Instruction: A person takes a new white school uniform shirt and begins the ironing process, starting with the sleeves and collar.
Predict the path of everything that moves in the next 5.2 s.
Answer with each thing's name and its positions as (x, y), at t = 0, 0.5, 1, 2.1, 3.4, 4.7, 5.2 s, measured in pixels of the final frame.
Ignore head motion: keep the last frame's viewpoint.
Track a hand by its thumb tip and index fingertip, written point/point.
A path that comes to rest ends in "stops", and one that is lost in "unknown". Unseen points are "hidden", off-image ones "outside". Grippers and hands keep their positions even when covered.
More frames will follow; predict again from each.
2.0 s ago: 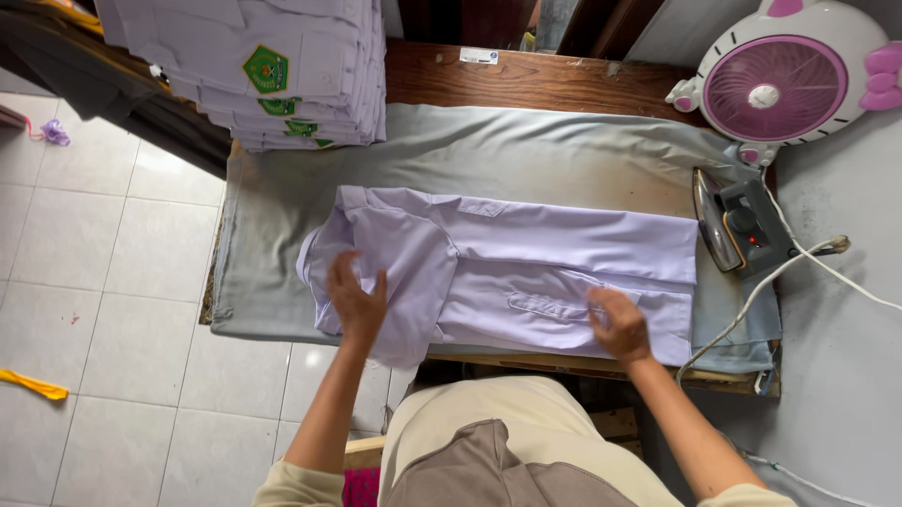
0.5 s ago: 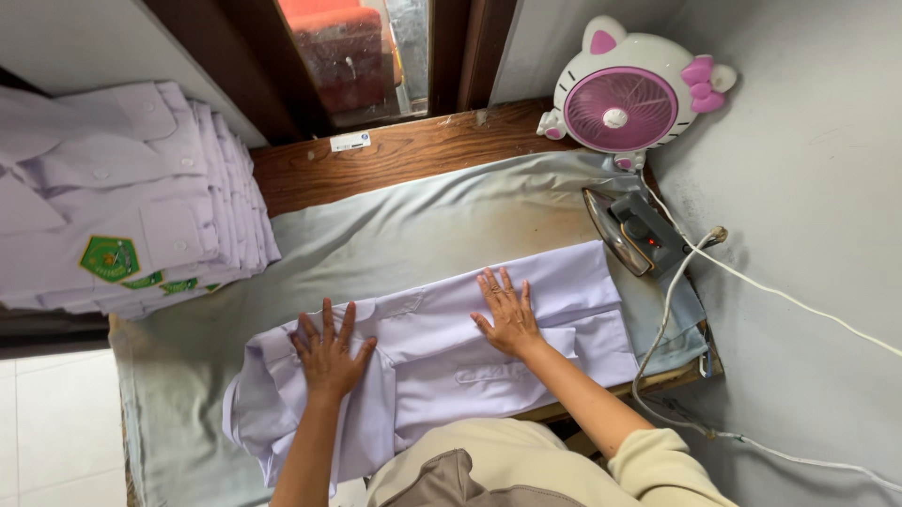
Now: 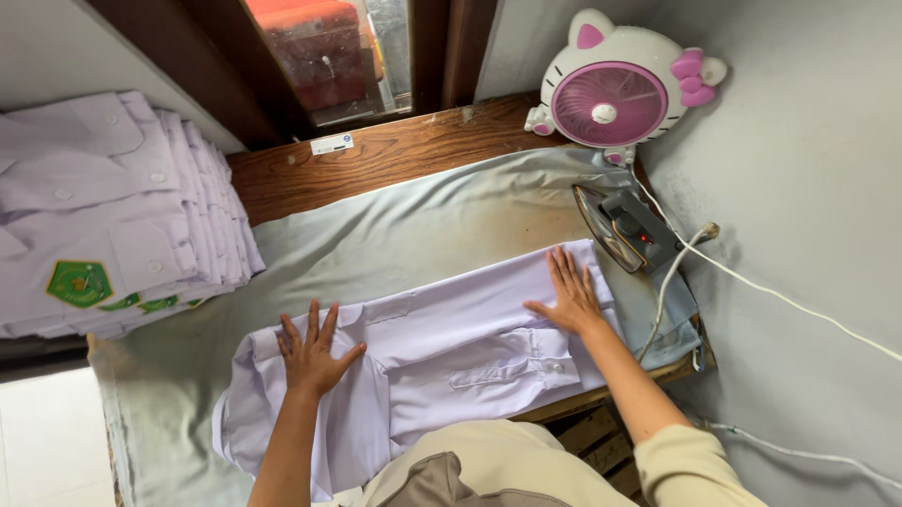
dark grey electric iron: (627, 228) (627, 228) (627, 228) (627, 228) (613, 223) (317, 319) (366, 316)
left hand: (365, 357)/(336, 315) (365, 357)/(350, 320) (253, 343)/(245, 354) (368, 358)/(317, 319) (277, 395)/(251, 401) (260, 394)/(269, 398) (264, 393)/(269, 396)
right hand: (528, 312)/(549, 264) (599, 313)/(578, 300) (549, 294)/(546, 268) (528, 299)/(554, 256) (603, 206)/(635, 208) (287, 356)/(304, 333) (345, 343)/(359, 319)

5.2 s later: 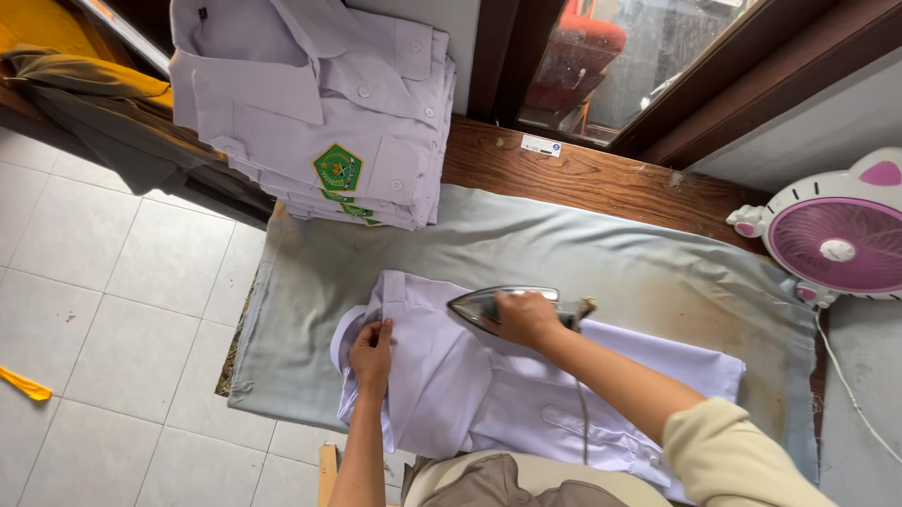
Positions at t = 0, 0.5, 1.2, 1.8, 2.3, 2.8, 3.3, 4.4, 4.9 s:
white long-sleeved school uniform shirt: (536, 387) (534, 393) (527, 385) (524, 386) (523, 388) (538, 385) (538, 385) (537, 369) (526, 375)
dark grey electric iron: (510, 314) (610, 353) (652, 369) (566, 348) (572, 358) (683, 375) (706, 377) (764, 344) (764, 344)
left hand: (390, 330)/(391, 334) (391, 330)/(390, 336) (390, 327)/(389, 333) (393, 325)/(391, 332) (392, 325)/(382, 330) (508, 336)/(509, 304) (508, 337)/(508, 304) (413, 463)/(369, 433) (365, 479)/(368, 482)
right hand: (485, 328)/(505, 314) (582, 371)/(603, 357) (622, 390)/(643, 384) (534, 372)/(554, 362) (543, 375)/(560, 369) (660, 391)/(688, 389) (683, 388)/(712, 388) (611, 435)/(648, 400) (557, 428)/(576, 388)

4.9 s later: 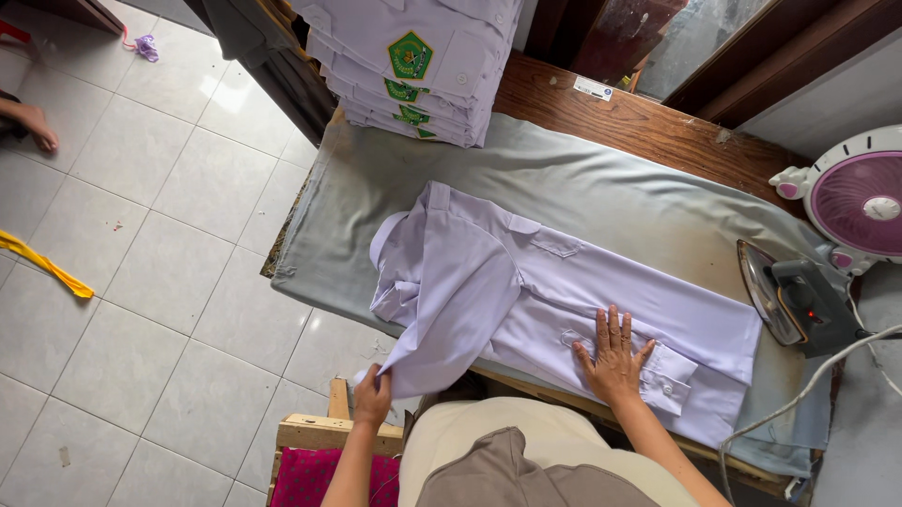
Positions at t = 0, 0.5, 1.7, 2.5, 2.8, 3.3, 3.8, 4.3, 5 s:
white long-sleeved school uniform shirt: (552, 310) (552, 316) (574, 306) (557, 309) (561, 312) stops
left hand: (388, 381)/(390, 385) (385, 427)/(386, 440) (458, 245)/(453, 242) (452, 222)/(445, 232) (449, 223)/(444, 229) (463, 329)/(462, 316) (445, 328)/(449, 314) (445, 314)/(451, 312) (458, 310)/(467, 315)
right hand: (579, 353)/(603, 319) (555, 347)/(574, 312) (748, 383)/(734, 366) (697, 337)/(698, 339) (690, 336)/(695, 342) (679, 381)/(689, 393) (669, 376)/(688, 393) stops

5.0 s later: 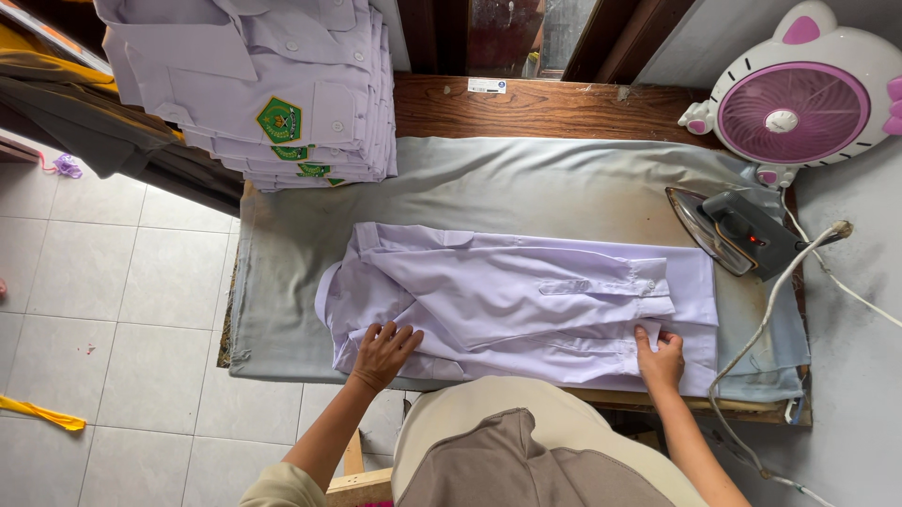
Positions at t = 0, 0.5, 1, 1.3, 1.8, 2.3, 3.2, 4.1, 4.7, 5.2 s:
white long-sleeved school uniform shirt: (519, 307) (518, 307) (516, 306) (515, 306) (512, 311) (517, 306) (518, 312) (510, 300) (513, 294) (542, 280)
dark grey electric iron: (733, 232) (733, 232) (733, 232) (733, 232) (733, 232) (733, 232) (730, 229) (608, 248) (604, 246) (728, 231)
left hand: (409, 342)/(419, 344) (403, 347)/(405, 347) (390, 348)/(390, 355) (372, 349)/(372, 354) (478, 349)/(473, 310) (469, 341)/(463, 329) (462, 269)/(442, 231) (456, 243)/(447, 246) (454, 241)/(445, 246) (487, 256)/(486, 233)
right hand: (640, 335)/(662, 343) (636, 336)/(656, 341) (643, 337)/(660, 341) (630, 339)/(645, 343) (649, 294)/(671, 301) (645, 313)/(668, 321) (706, 205)/(740, 223) (575, 248)/(600, 250) (573, 243)/(596, 248) (704, 214)/(740, 218)

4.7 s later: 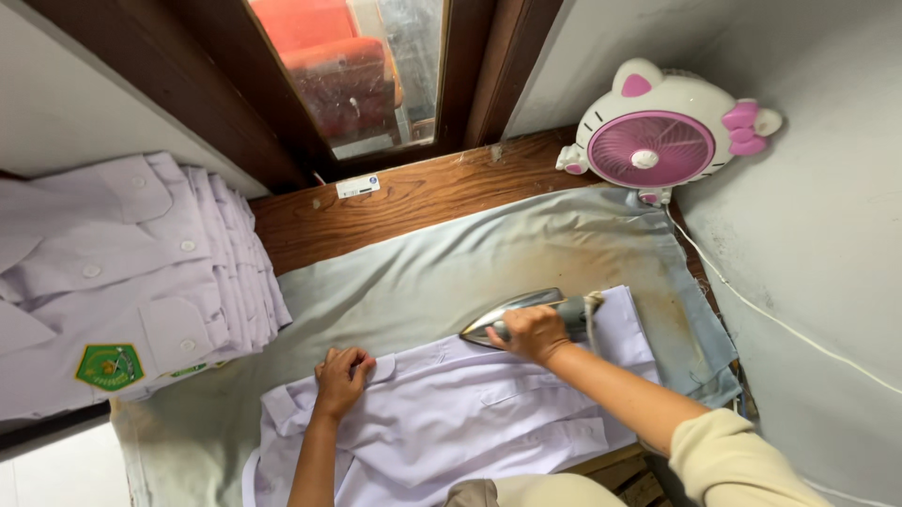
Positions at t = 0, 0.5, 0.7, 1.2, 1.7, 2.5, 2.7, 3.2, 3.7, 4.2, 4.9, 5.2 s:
white long-sleeved school uniform shirt: (454, 415) (476, 410) (476, 410) (480, 428) (465, 439) (468, 445) (465, 447) (450, 438) (432, 442) (453, 423) (427, 435) (425, 452)
dark grey electric iron: (524, 321) (630, 265) (640, 271) stops
left hand: (375, 367)/(368, 375) (413, 380)/(404, 357) (549, 431)/(556, 391) (574, 458)/(596, 412) (577, 444)/(594, 408) (560, 429)/(579, 389) (564, 425)/(570, 390) (561, 415)/(569, 397) (585, 399)/(568, 398) (590, 371)/(554, 355) (376, 490)/(377, 471) (363, 506)/(369, 503)
right hand: (494, 336)/(518, 335) (603, 261)/(635, 257) (616, 285)/(637, 263) (620, 365)/(659, 354) (602, 394)/(607, 374) (622, 370)/(616, 342) (575, 362)/(565, 337) (593, 378)/(613, 359) (575, 452)/(579, 426) (504, 414)/(497, 388) (477, 478)/(479, 463) outside

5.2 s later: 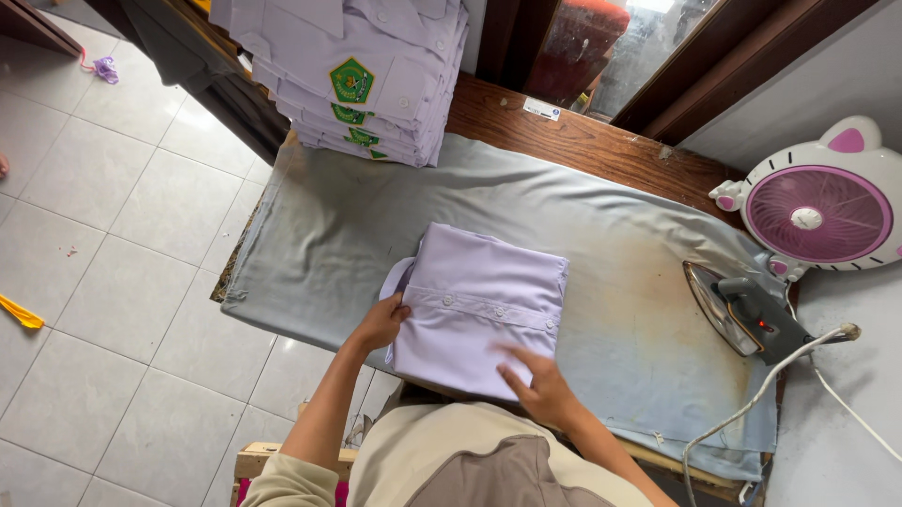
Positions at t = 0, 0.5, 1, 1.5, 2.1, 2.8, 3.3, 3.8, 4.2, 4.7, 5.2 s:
white long-sleeved school uniform shirt: (479, 310) (478, 304) (473, 303) (474, 310) (474, 308) (471, 301) (534, 292) (529, 298) (534, 293) stops
left hand: (407, 316)/(412, 318) (427, 285)/(417, 269) (452, 236)/(448, 231) (433, 240)/(453, 249) (433, 255)/(446, 251) (424, 243)/(436, 249) (486, 233)/(483, 231) (499, 216)/(480, 216) (502, 217)/(488, 218) (492, 203)/(493, 204) (462, 293)/(457, 303)
right hand: (497, 380)/(489, 363) (476, 353)/(499, 311) (397, 375)/(400, 325) (408, 373)/(401, 334) (417, 376)/(409, 347) (474, 361)/(458, 329) (601, 295)/(600, 274) (616, 264)/(621, 270) (622, 265)/(624, 271) (635, 277)/(634, 289) (596, 367)/(585, 375)

